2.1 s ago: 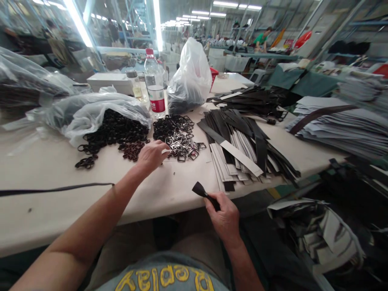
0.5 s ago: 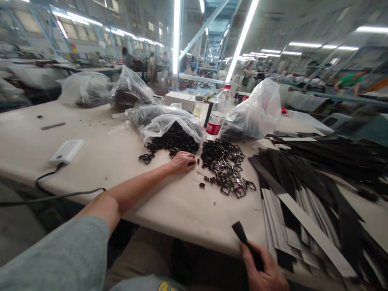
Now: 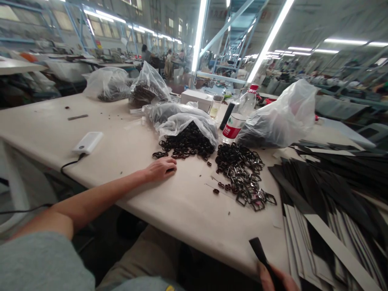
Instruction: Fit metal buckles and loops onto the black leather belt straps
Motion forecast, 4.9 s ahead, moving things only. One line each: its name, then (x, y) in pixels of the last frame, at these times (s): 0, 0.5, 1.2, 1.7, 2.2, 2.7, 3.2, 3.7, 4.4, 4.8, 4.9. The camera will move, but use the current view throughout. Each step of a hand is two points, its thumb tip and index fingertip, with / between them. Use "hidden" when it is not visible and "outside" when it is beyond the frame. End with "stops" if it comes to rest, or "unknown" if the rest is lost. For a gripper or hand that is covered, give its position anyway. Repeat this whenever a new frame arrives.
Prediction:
black leather belt strap: (265, 266) (265, 265) (263, 265) (264, 265) (264, 264) (263, 261) (238, 238) (202, 216) (201, 249) (210, 254) (210, 250)
black belt loop: hidden hidden hidden hidden hidden (180, 157) (187, 170) (193, 206) (198, 229) (206, 243) (211, 247)
bunch of brown belt loops: (167, 169) (152, 140) (143, 145) stops
bunch of black belt loops: (227, 156) (227, 156) (227, 161) (206, 175) (194, 167) (198, 172) stops
left hand: (174, 171)/(175, 172) (156, 144)/(154, 146) (246, 160)/(241, 145) (217, 172)/(219, 164) (190, 163)/(191, 156) (182, 153)/(184, 155) (181, 171)/(189, 170) (194, 203)/(203, 199) (205, 236)/(206, 220) (206, 238)/(211, 227) (211, 249)/(216, 234)

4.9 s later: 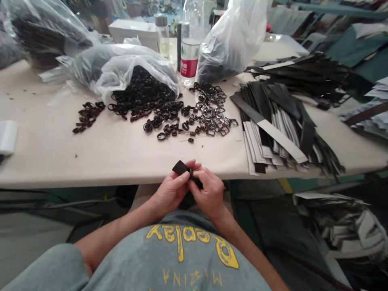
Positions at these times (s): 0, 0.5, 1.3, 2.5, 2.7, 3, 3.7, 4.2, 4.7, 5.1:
black leather belt strap: (190, 175) (199, 183) (228, 177) (223, 179) (220, 178) (219, 179) (212, 178) (203, 174) (202, 178) (205, 171)
square metal buckle: hidden hidden (199, 129) (191, 155) (190, 157) (190, 156) (185, 163) (194, 184) (193, 187) (195, 177)
left hand: (189, 173)/(193, 163) (196, 181)/(208, 175) (196, 135)/(204, 130) (187, 156)/(188, 155) (190, 156)/(189, 156) (189, 158)/(189, 154) (189, 161)/(191, 151) (197, 176)/(202, 165) (195, 183)/(203, 168) (199, 179)/(197, 169)
right hand: (192, 178)/(191, 180) (193, 189)/(187, 180) (227, 178)/(221, 181) (223, 182)/(218, 183) (221, 183)/(217, 184) (219, 184)/(215, 186) (210, 177)/(205, 177) (201, 177)/(198, 178) (202, 181)/(199, 183) (204, 176)/(201, 178)

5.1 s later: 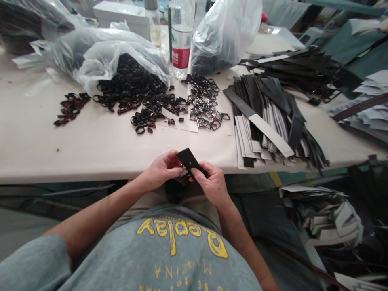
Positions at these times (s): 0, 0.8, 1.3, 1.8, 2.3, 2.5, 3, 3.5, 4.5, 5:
black leather belt strap: (193, 164) (193, 169) (192, 163) (190, 161) (188, 161) (188, 162) (202, 171) (198, 182) (196, 141) (206, 136)
square metal buckle: (182, 171) (182, 153) (195, 167) (196, 172) (193, 172) (193, 171) (202, 168) (195, 178) (185, 176) (201, 169)
black belt loop: hidden hidden hidden hidden hidden hidden hidden hidden (193, 145) (204, 148)
left hand: (186, 173)/(184, 163) (179, 150)/(182, 151) (188, 168)/(191, 167) (193, 171)/(195, 172) (192, 167)/(182, 142) (192, 165)/(189, 156) (189, 165)/(199, 165) (190, 189)/(191, 177) (192, 172)/(190, 172) (204, 175)/(201, 176)
right hand: (191, 169)/(189, 172) (195, 174)/(191, 178) (193, 170)/(189, 174) (195, 176)/(189, 179) (192, 176)/(188, 181) (191, 175)/(189, 181) (198, 170)/(197, 179) (195, 183)/(201, 194) (197, 172)/(196, 164) (199, 167)/(189, 162)

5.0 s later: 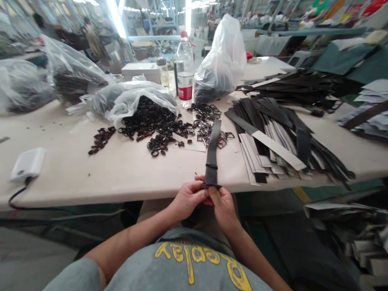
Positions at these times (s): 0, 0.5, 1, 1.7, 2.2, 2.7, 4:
black leather belt strap: (212, 155) (218, 151) (200, 158) (199, 159) (196, 156) (197, 158) (197, 163)
square metal buckle: (211, 187) (220, 183) (204, 186) (203, 184) (205, 184) (205, 185) (207, 188)
black belt loop: (212, 167) (219, 157) (201, 166) (200, 165) (198, 165) (199, 168) (199, 170)
black belt loop: hidden (158, 154) (173, 159) (199, 176) (204, 175) (202, 180) (201, 185)
left hand: (214, 192)/(212, 194) (163, 158)/(163, 159) (172, 163)/(169, 163) (198, 179)/(197, 171) (201, 180)/(207, 178) (201, 183)/(203, 178) (198, 188)/(196, 179)
right hand: (208, 185)/(199, 180) (215, 178)/(210, 177) (201, 184)/(199, 192) (199, 182)/(198, 190) (198, 183)/(197, 190) (199, 187)/(196, 191) (202, 190)/(198, 194)

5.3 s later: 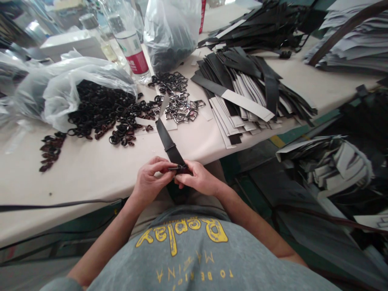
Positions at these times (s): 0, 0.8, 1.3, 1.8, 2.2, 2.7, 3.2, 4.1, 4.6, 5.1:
black leather belt strap: (167, 143) (170, 139) (157, 143) (144, 137) (154, 144) (166, 145) (78, 152) (165, 148) (291, 38) (301, 63)
square metal buckle: (184, 170) (185, 164) (185, 164) (184, 162) (184, 165) (163, 167) (138, 170) hidden hidden (320, 75)
black belt loop: (170, 148) (172, 147) (169, 158) (174, 159) hidden hidden hidden hidden hidden hidden
black belt loop: (174, 168) (178, 160) (174, 161) (178, 160) hidden hidden hidden hidden hidden hidden
left hand: (173, 172)/(178, 168) (175, 164)/(171, 164) (167, 150)/(172, 150) (173, 157)/(176, 152) (172, 164)/(185, 157) (158, 179)/(186, 158) (71, 178)/(94, 162) unknown
right hand: (177, 179)/(174, 174) (176, 165)/(176, 170) (174, 167)/(177, 173) (173, 165)/(178, 171) (173, 168)/(176, 176) unknown

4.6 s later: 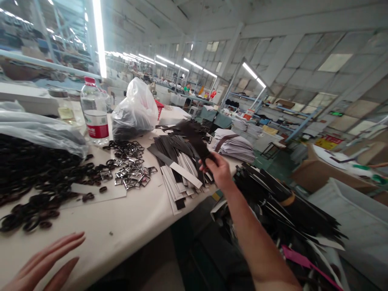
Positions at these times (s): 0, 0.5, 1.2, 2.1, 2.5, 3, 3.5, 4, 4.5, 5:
black leather belt strap: (199, 147) (206, 154) stops
black leather belt strap with pale backing: (179, 169) (180, 170) (157, 193) (149, 266) (122, 285) (115, 280) (108, 278) (123, 254) (133, 243) (116, 239)
black belt loop: hidden hidden hidden hidden hidden hidden hidden hidden (30, 221) (91, 240)
right hand: (205, 157)/(203, 154) (182, 167)/(187, 161) (164, 207)/(158, 205) (187, 260)/(189, 269) outside/(130, 262) (117, 283)/(118, 264) (103, 281)/(110, 285) (120, 258)/(122, 260) (128, 248)/(130, 248) (111, 245)/(114, 245)

